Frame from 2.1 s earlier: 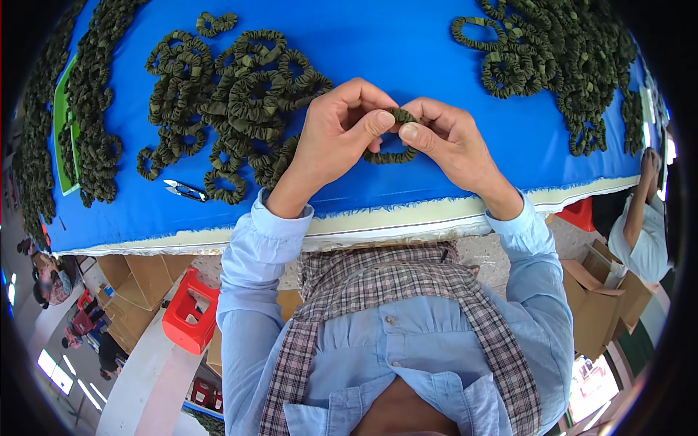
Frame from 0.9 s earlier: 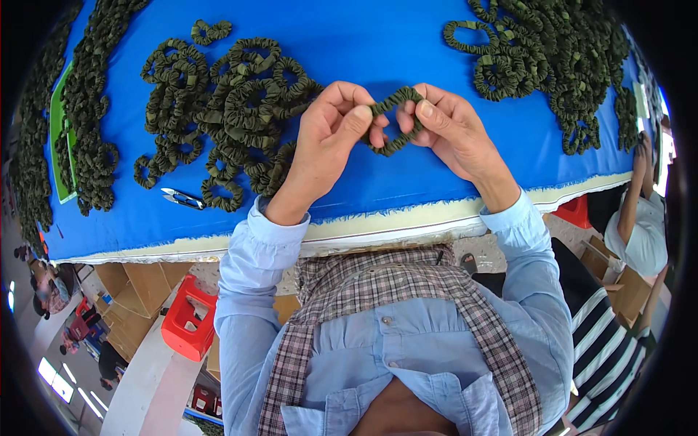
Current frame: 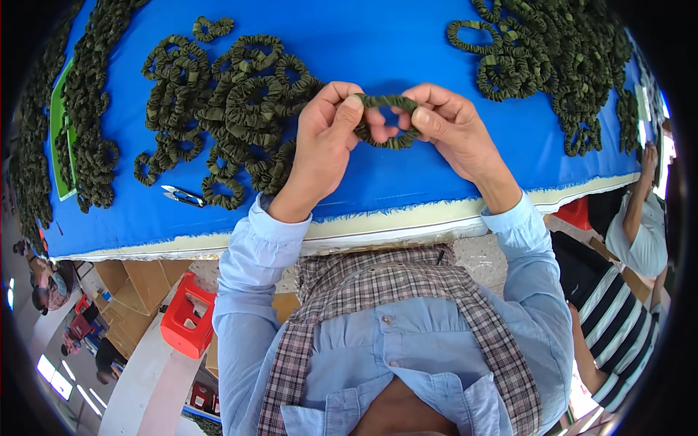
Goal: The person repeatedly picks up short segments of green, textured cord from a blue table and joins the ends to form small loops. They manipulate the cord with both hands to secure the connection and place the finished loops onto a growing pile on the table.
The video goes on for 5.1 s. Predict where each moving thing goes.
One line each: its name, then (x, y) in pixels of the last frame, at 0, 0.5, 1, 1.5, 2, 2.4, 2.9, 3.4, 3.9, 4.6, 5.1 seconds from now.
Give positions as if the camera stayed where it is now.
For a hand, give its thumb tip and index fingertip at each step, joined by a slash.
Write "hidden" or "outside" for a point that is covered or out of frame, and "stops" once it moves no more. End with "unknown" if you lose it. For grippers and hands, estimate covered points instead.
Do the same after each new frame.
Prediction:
dark green ruched fabric loop: (388, 121) (393, 137) (398, 124) (401, 138) (404, 139) (399, 143) (387, 112) (393, 129) (400, 136) (406, 129) (402, 135)
left hand: (355, 92)/(366, 98) (382, 110)/(385, 114) (353, 92)/(367, 104) (382, 109)/(389, 115) (376, 111)/(386, 127) (378, 115)/(393, 128) (350, 91)/(369, 87) (378, 113)/(385, 101) (350, 120)/(356, 114) (394, 131)/(390, 116) (373, 113)/(383, 110)
right hand: (417, 106)/(405, 111) (410, 121)/(402, 134) (436, 109)/(436, 131) (418, 109)/(416, 135) (425, 105)/(429, 128) (418, 107)/(412, 129) (417, 107)/(407, 109) (412, 119)/(404, 120) (442, 116)/(438, 129) (450, 107)/(446, 122) (441, 112)/(434, 124)

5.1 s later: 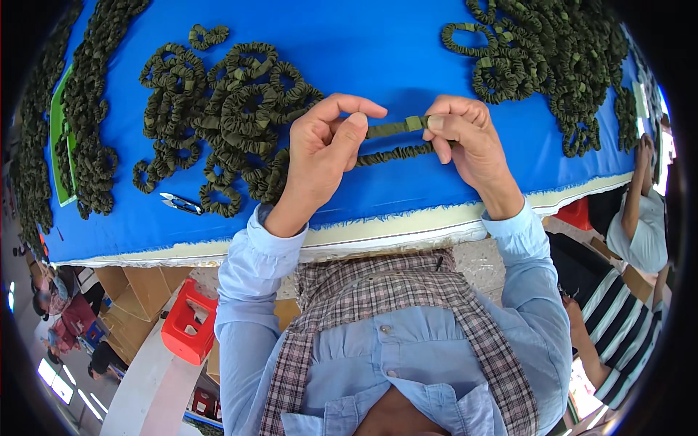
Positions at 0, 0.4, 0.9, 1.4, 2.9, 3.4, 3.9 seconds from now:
dark green ruched fabric loop: (397, 140) (383, 148) (385, 145) (387, 151) (392, 149) (389, 153) (378, 148)
left hand: (366, 117)/(378, 114) (404, 151)/(397, 131) (387, 142)/(386, 130) (402, 153)/(396, 140) (401, 142)/(393, 129) (381, 145)/(388, 133) (405, 155)/(398, 124)
right hand: (436, 115)/(429, 128) (412, 137)/(414, 149) (416, 134)/(413, 142) (416, 137)/(413, 148) (411, 130)/(411, 142) (404, 140)/(403, 148) (407, 135)/(405, 146)

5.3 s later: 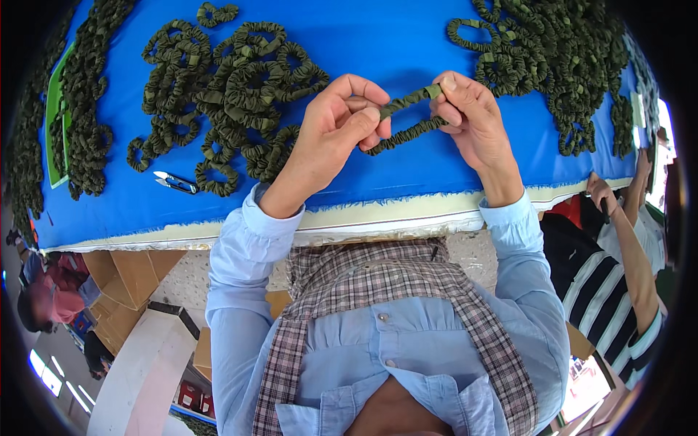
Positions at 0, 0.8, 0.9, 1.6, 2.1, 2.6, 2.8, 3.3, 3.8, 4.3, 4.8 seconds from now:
dark green ruched fabric loop: (406, 117) (413, 110) (413, 110) (412, 110) (398, 121) (414, 111) (414, 110) (391, 122) (397, 109) (387, 92) (386, 97)
left hand: (380, 112)/(385, 99) (365, 117)/(382, 95) (364, 115)/(382, 94) (373, 122)/(396, 96) (385, 112)/(392, 91) (381, 112)/(390, 97) (373, 116)/(390, 97) (377, 102)/(384, 98) (369, 95)/(378, 86) (363, 89)/(365, 73) (339, 81)/(339, 68)
right hand: (451, 78)/(440, 97) (468, 71)/(454, 89) (470, 70)/(457, 88) (457, 72)/(450, 92) (414, 99)/(394, 89) (443, 79)/(431, 86) (447, 76)/(435, 85) (404, 111)/(392, 108) (425, 91)/(410, 93) (413, 110)/(388, 108) (438, 80)/(445, 111)

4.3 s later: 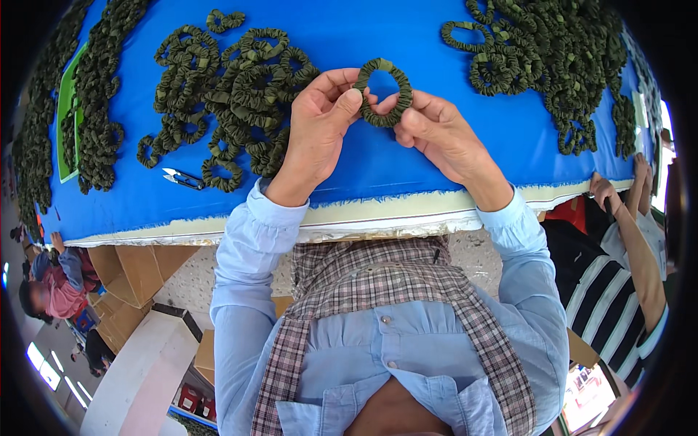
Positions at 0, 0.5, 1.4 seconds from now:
left hand: (359, 90)/(362, 76) (337, 82)/(337, 71) (330, 87)/(327, 76)
right hand: (407, 108)/(384, 108) (432, 80)/(439, 110) (432, 87)/(435, 119)

